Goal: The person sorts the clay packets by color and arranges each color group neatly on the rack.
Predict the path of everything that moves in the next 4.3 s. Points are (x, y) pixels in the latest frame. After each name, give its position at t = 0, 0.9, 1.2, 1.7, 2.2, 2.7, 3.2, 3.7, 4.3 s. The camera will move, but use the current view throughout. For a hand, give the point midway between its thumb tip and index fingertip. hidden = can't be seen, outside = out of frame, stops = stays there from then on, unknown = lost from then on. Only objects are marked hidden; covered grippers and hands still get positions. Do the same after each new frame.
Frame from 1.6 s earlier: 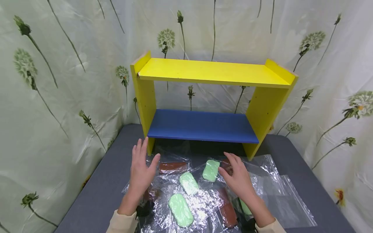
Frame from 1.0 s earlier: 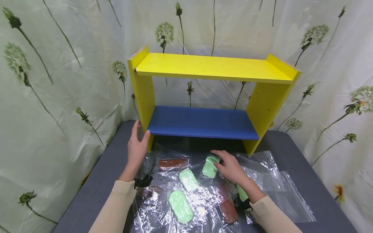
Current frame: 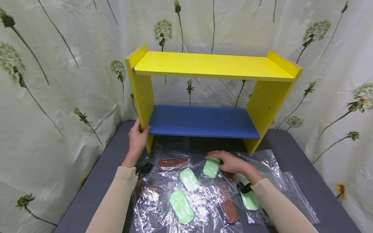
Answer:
green clay packet in clear bag: (211, 168) (214, 171) (215, 169) (218, 168) (225, 161) (232, 150) (239, 135) (243, 121) (251, 101)
right hand: (211, 162) (213, 169) (215, 168) (218, 165) (225, 159) (235, 149) (244, 135) (250, 119) (258, 108)

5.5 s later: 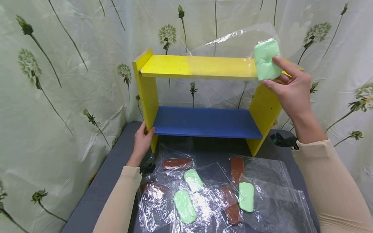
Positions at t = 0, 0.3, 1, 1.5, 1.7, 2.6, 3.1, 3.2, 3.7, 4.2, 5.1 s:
green clay packet in clear bag: (268, 60) (269, 60) (265, 68) (266, 67) (267, 67) stops
right hand: (269, 71) (269, 69) (261, 74) (261, 78) (261, 78) (263, 99) (252, 127) (249, 133) (244, 155) (239, 174) (241, 190)

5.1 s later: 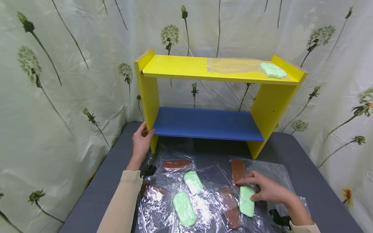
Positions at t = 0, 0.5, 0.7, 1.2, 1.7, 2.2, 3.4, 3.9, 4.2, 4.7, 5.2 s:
green clay packet in clear bag: (247, 201) (248, 201) (248, 201) (250, 199) (255, 186) (255, 168) (248, 125) (243, 109) (240, 92) (241, 64) (244, 40)
right hand: (242, 193) (246, 194) (247, 195) (248, 192) (255, 182) (258, 169) (255, 133) (251, 117) (248, 100) (247, 75) (245, 54)

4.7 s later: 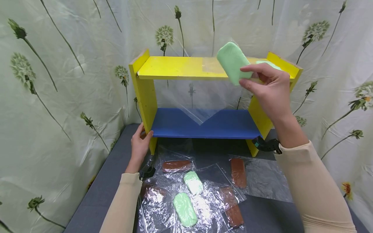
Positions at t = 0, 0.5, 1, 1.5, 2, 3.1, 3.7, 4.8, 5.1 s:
green clay packet in clear bag: (234, 63) (236, 39) (237, 49) (237, 62) (236, 65) stops
right hand: (241, 74) (238, 52) (235, 53) (234, 59) (236, 66) (240, 77) (249, 102) (277, 118) (270, 122)

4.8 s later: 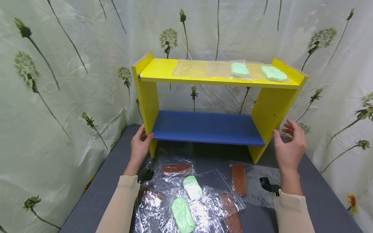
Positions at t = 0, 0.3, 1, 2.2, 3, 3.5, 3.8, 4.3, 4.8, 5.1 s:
green clay packet in clear bag: (182, 215) (182, 215) (182, 215) (182, 215) (182, 215) (183, 216) (184, 216) (194, 205) (196, 194) (196, 175)
left hand: (148, 128) (148, 128) (148, 128) (148, 142) (179, 186) (181, 215) (181, 217) (187, 205) (188, 196) (187, 177)
right hand: (281, 125) (273, 128) (266, 136) stops

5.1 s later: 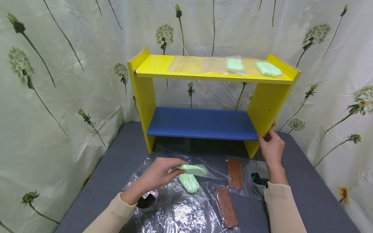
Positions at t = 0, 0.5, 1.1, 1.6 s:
green clay packet in clear bag: (192, 170) (182, 122) (169, 70) (158, 46)
left hand: (183, 172) (173, 127) (163, 76) (152, 47)

